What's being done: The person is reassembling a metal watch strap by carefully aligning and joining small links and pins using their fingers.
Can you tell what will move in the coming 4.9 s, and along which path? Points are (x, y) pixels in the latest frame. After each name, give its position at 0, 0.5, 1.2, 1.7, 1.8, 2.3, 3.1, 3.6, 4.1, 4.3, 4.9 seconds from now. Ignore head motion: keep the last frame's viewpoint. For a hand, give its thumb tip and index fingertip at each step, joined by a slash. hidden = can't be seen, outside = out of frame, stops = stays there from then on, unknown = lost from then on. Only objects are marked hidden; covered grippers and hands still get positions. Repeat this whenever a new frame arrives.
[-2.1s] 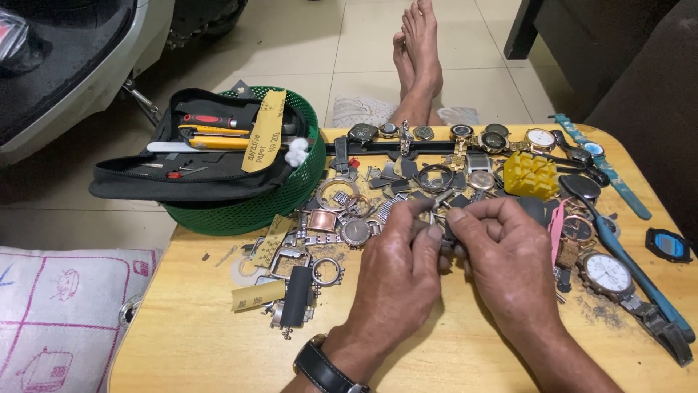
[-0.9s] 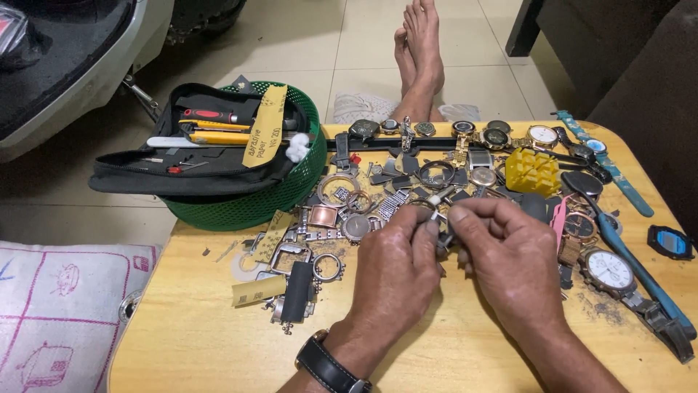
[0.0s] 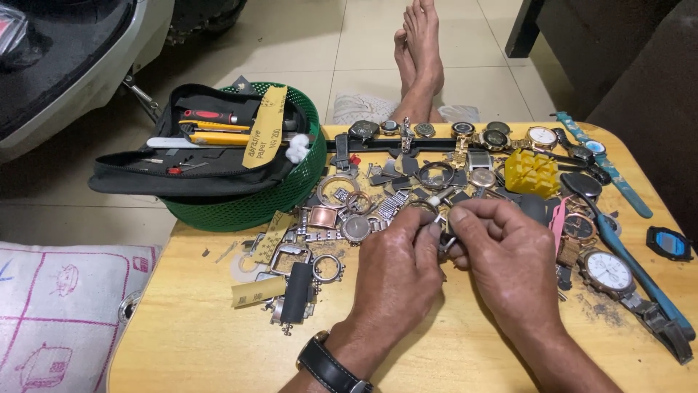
left hand: (436, 234)/(440, 228) (439, 234)/(441, 228) (428, 222)/(430, 209) (434, 227)/(436, 219) (439, 231)/(439, 224) (429, 227)/(430, 213) (434, 228)/(437, 228) (426, 228)/(432, 211) stops
right hand: (456, 225)/(455, 214) (460, 218)/(461, 207) (448, 230)/(456, 205) (456, 224)/(462, 206) (466, 215)/(472, 200) (444, 229)/(451, 206) (456, 221)/(458, 209) (445, 237)/(454, 208) (446, 231)/(456, 205) (445, 229)/(459, 199) (447, 228)/(456, 205)

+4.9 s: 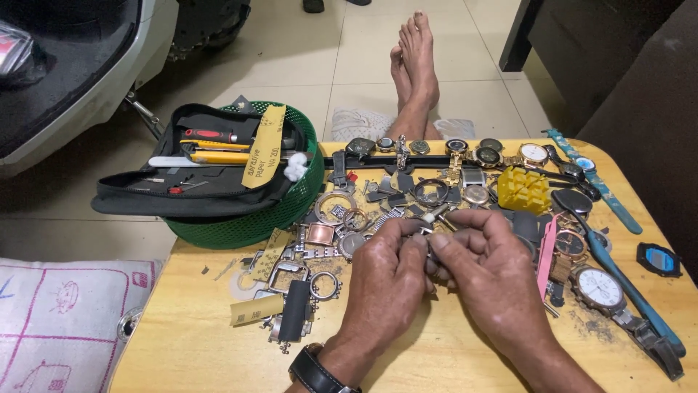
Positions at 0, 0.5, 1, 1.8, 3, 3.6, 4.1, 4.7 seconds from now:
right hand: (441, 245)/(449, 221) (445, 244)/(454, 222) (453, 237)/(458, 219) (452, 237)/(456, 214) (447, 238)/(458, 212) (448, 236)/(456, 212) (446, 241)/(453, 214) (451, 239)/(458, 218)

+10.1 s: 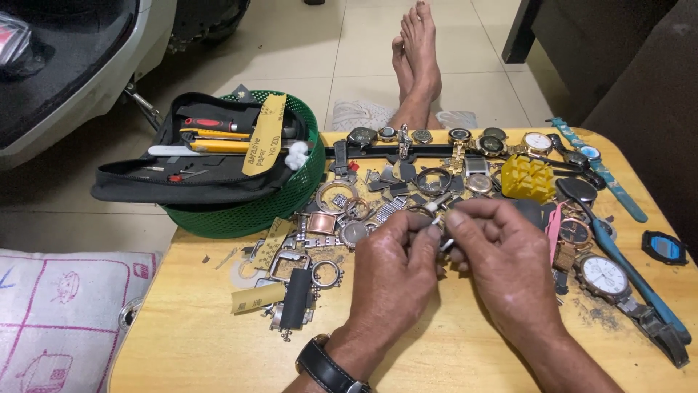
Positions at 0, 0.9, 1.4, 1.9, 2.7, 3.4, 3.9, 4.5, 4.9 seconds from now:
left hand: (435, 238)/(437, 233) (431, 233)/(442, 232) (429, 230)/(436, 233) (426, 229)/(434, 234) (429, 230)/(434, 232) (437, 234)/(440, 240) (439, 234)/(442, 242) (435, 229)/(436, 230) (437, 236)/(443, 248)
right hand: (455, 227)/(455, 211) (452, 232)/(458, 206) (450, 235)/(446, 217) (448, 237)/(444, 219) (448, 237)/(442, 220) (455, 228)/(452, 214) (456, 225)/(449, 215) (450, 232)/(446, 219) (457, 227)/(458, 210)

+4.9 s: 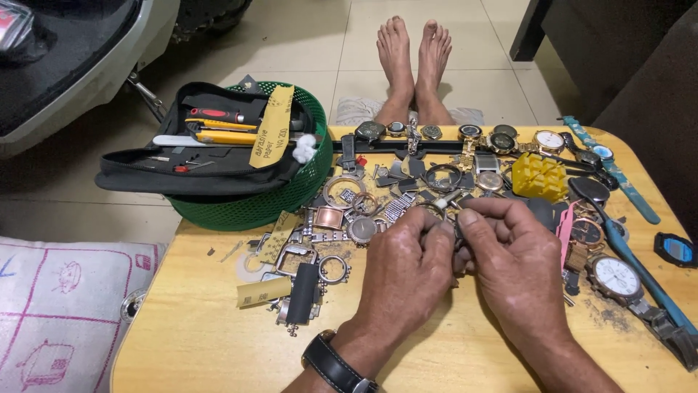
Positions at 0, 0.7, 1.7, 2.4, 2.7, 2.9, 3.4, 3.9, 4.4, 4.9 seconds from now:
left hand: (445, 233)/(451, 245) (441, 231)/(448, 228) (440, 232)/(446, 228) (446, 236)/(452, 239) (446, 239)/(456, 238) (444, 241)/(456, 237) (446, 241)/(455, 245) (435, 234)/(438, 222) (442, 239)/(441, 222) (443, 232)/(440, 229)

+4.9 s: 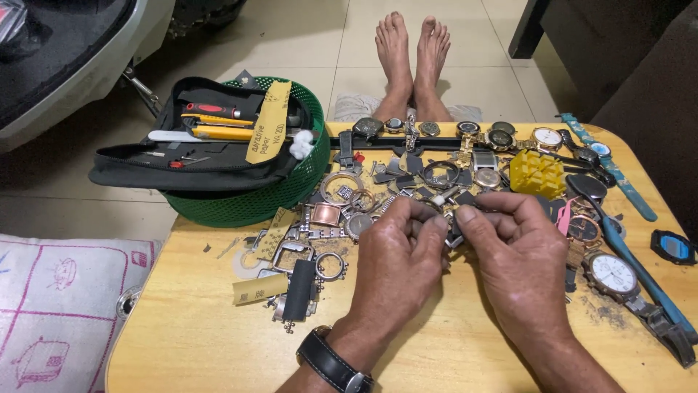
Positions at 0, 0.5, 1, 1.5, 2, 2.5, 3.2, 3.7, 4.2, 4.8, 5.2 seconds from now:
small silver metal watch piece: (453, 228) (445, 224) (439, 202) (443, 212) (446, 216) (447, 215) (444, 213) (430, 210) (449, 213) (447, 213) (439, 207)
left hand: (442, 228)/(440, 224) (438, 228)/(443, 219) (429, 204)/(438, 189) (431, 208)/(438, 199) (436, 218)/(439, 207) (438, 216)/(439, 207) (436, 217)/(438, 211) (424, 210)/(424, 199) (438, 218)/(438, 213) (438, 217)/(442, 224) (432, 214)/(438, 209)
right hand: (466, 222)/(478, 201) (453, 233)/(461, 207) (452, 209)/(456, 196) (454, 203)/(457, 188) (458, 202)/(462, 197) (458, 200)/(462, 195) (450, 202)/(454, 199) (440, 216)/(444, 206) (461, 203)/(467, 194) (461, 201)/(471, 190) (446, 218)/(458, 190)

